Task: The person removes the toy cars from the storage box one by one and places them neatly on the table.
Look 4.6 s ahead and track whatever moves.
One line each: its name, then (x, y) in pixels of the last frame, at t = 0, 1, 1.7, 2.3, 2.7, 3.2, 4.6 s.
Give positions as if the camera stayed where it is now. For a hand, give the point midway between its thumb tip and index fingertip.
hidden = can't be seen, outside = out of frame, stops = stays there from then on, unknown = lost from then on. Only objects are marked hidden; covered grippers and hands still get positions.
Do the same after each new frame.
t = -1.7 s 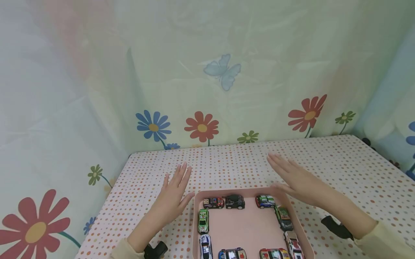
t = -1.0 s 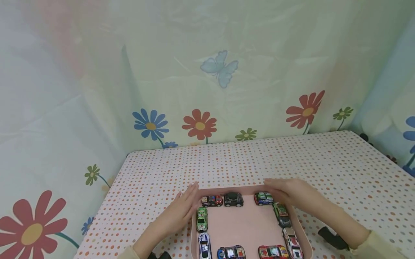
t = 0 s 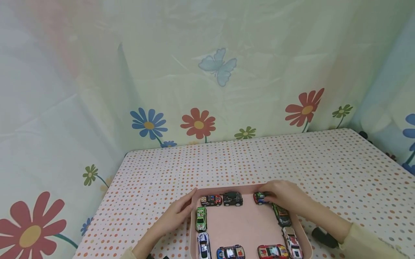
green and blue toy car: (262, 198) (259, 201) (258, 201) (260, 179) (265, 167) (275, 168) (278, 173)
right hand: (270, 196) (266, 199) (265, 201) (268, 179) (274, 167) (283, 168) (285, 171)

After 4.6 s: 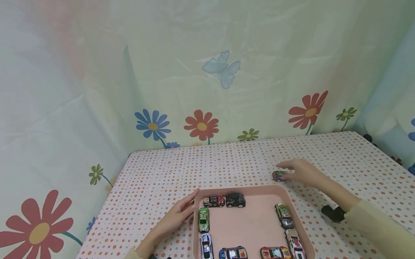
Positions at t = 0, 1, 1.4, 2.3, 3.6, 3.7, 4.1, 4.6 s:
dark green toy car: (284, 216) (283, 215) (283, 215) (283, 209) (296, 186) (295, 187) stops
right hand: (288, 173) (288, 216) (289, 216) (287, 201) (308, 178) (307, 179) (303, 181) (303, 181)

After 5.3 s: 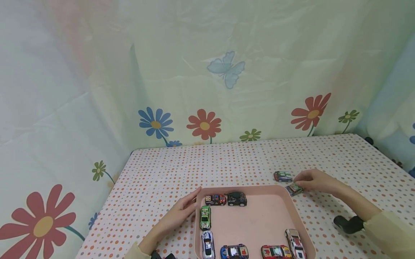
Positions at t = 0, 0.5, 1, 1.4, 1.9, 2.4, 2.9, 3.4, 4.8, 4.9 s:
red and orange toy car: (276, 252) (276, 252) (276, 252) (276, 252) (276, 252) (273, 253) (272, 253) (274, 239) (304, 178) (305, 178)
right hand: (304, 182) (303, 178) (279, 209) (274, 233) (278, 247) (281, 254) (281, 257) (282, 240) (312, 175) (314, 175)

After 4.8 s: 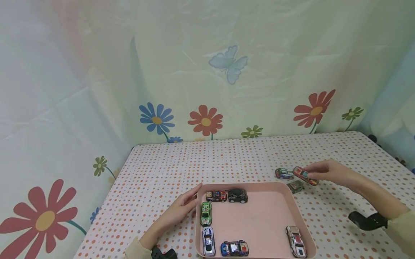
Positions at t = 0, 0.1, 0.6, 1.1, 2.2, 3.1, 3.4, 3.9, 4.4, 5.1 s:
white and red toy car: (296, 242) (296, 242) (296, 242) (296, 242) (296, 242) (295, 243) (295, 242) (296, 243) (297, 242) (294, 196)
right hand: (314, 173) (315, 172) (315, 174) (316, 176) (292, 222) (299, 233) (297, 233) (300, 232) (300, 230) (306, 187)

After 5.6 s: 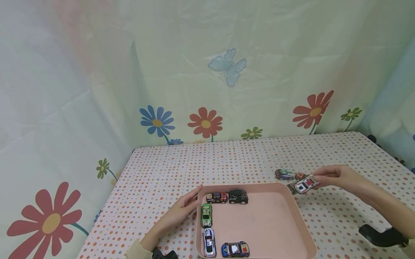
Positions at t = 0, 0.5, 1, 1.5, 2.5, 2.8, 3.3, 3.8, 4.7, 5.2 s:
white and red toy car: (306, 185) (307, 190) (308, 195) (305, 198) (304, 200) (304, 200) hidden hidden hidden hidden

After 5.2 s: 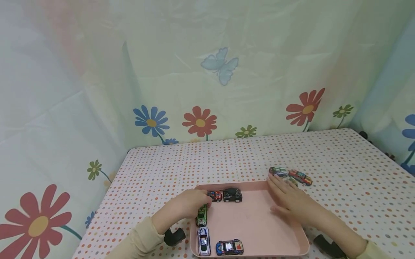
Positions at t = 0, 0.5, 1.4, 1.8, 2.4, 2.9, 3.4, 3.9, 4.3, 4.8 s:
light green and white toy car: (202, 214) (212, 214) (218, 195) (207, 189) (186, 187) (178, 191) (178, 192) (179, 192) (178, 192) (183, 190)
left hand: (210, 210) (218, 213) (223, 196) (212, 190) (190, 189) (183, 192) (184, 192) (184, 193) (185, 192) (206, 182)

